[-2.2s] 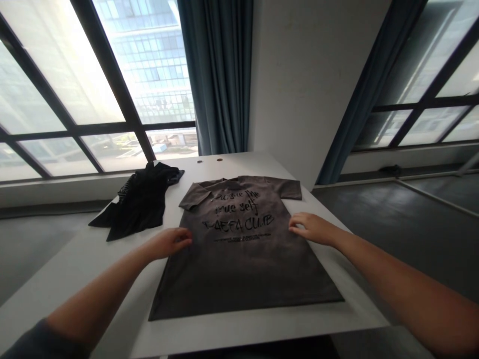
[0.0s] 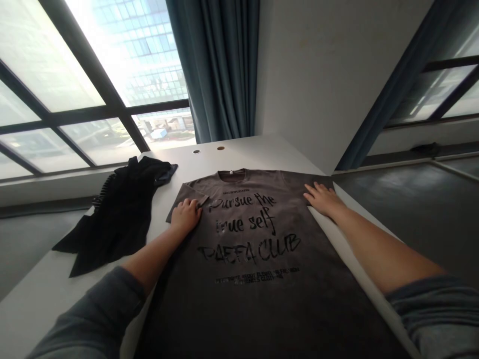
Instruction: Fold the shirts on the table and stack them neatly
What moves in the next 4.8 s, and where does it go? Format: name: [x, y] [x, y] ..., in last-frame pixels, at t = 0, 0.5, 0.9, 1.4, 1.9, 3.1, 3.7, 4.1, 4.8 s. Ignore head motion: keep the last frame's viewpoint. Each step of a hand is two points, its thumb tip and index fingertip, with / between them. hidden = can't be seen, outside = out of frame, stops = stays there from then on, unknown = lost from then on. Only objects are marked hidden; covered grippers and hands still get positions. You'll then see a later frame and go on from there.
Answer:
gray printed T-shirt: [253, 267] [253, 265] [254, 264] [254, 263] [256, 261] [256, 261] [256, 261] [256, 261] [259, 275]
left hand: [202, 208]/[198, 203] [145, 204]/[137, 202] [166, 208]/[161, 200] [154, 208]/[149, 207] [188, 205]/[188, 198] [168, 197]/[161, 194] [194, 329]/[203, 293] outside/[195, 352] outside
right hand: [303, 191]/[305, 184] [303, 191]/[305, 183] [304, 191]/[306, 183] [305, 191]/[308, 183] [306, 190]/[310, 182] [314, 187]/[317, 180] [326, 295]/[313, 264] outside/[323, 338] outside

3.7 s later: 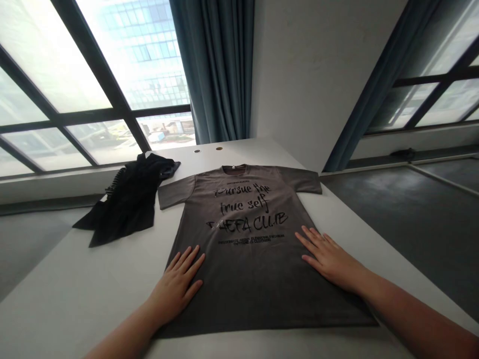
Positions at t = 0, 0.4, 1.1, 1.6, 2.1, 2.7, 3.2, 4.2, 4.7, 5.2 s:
left hand: [199, 282]/[206, 256] [187, 323]/[202, 293] [152, 331]/[161, 328] [198, 285]/[196, 285] [222, 220]/[218, 210] [203, 228]/[198, 217] [249, 217]/[244, 204] [176, 284]/[177, 264] [160, 301]/[158, 301] [150, 315]/[150, 312]
right hand: [302, 258]/[294, 237] [314, 316]/[296, 282] [385, 327]/[363, 316] [318, 277]/[305, 266] [267, 213]/[272, 202] [279, 219]/[284, 207] [278, 221]/[284, 207] [315, 251]/[313, 235] [354, 281]/[344, 258] unknown

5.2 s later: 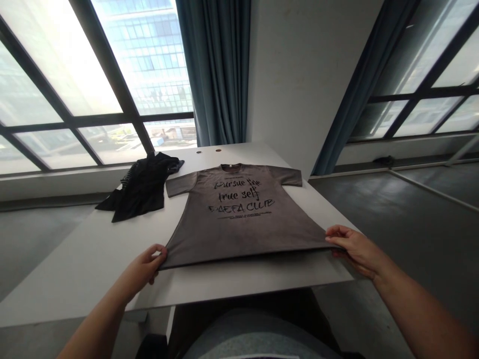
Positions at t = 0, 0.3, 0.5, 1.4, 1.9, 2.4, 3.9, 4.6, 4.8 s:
left hand: [169, 255]/[167, 259] [176, 273]/[174, 273] [198, 283]/[203, 276] [235, 211]/[232, 202] [224, 221]/[226, 210] [232, 208]/[230, 199] [208, 181]/[203, 178] [209, 175]/[203, 172] [194, 178]/[190, 176]

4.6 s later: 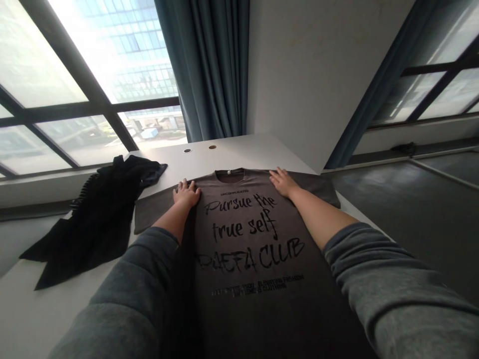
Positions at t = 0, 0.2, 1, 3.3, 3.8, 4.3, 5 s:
left hand: [198, 187]/[191, 181] [178, 192]/[173, 187] [163, 197]/[156, 192] [203, 194]/[203, 194] [197, 226]/[197, 214] [170, 256]/[176, 240] [175, 261]/[183, 248]
right hand: [272, 178]/[273, 172] [284, 179]/[284, 174] [300, 180]/[305, 174] unknown

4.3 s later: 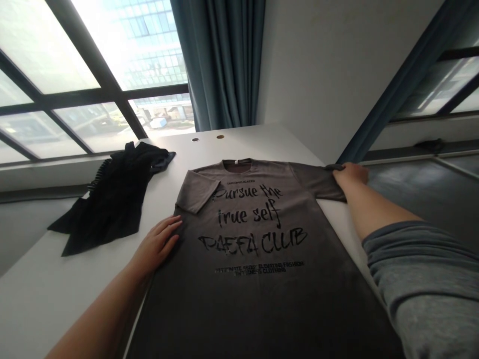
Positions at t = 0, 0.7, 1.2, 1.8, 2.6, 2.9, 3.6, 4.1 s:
gray printed T-shirt: [251, 254] [257, 254] [255, 255] [255, 255] [258, 255] [258, 257] [265, 261] [268, 264]
left hand: [178, 236]/[183, 222] [182, 241]/[189, 231] [183, 243]/[191, 233] [157, 292]/[159, 274] outside outside outside [244, 356]/[246, 308]

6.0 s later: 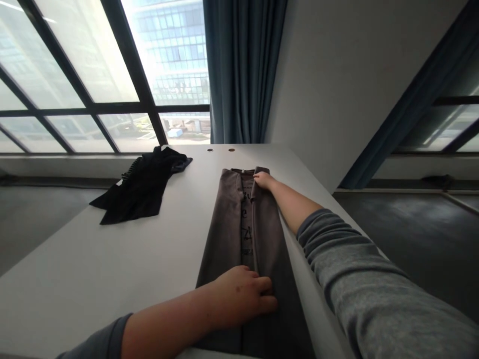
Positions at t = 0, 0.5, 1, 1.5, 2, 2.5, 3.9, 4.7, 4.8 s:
left hand: [265, 308]/[267, 305] [246, 322]/[250, 320] [198, 297]/[202, 303] [187, 318]/[201, 323] [194, 296]/[206, 298] [190, 315]/[207, 312] [211, 238]/[212, 234] [223, 182]/[220, 175] [224, 181]/[222, 174]
right hand: [254, 179]/[252, 178] [247, 186]/[248, 181] [285, 262]/[274, 262] [303, 345]/[279, 337] [298, 341]/[278, 327] [295, 338]/[277, 323] [278, 245]/[275, 238] [264, 182]/[263, 179] [264, 181]/[263, 180]

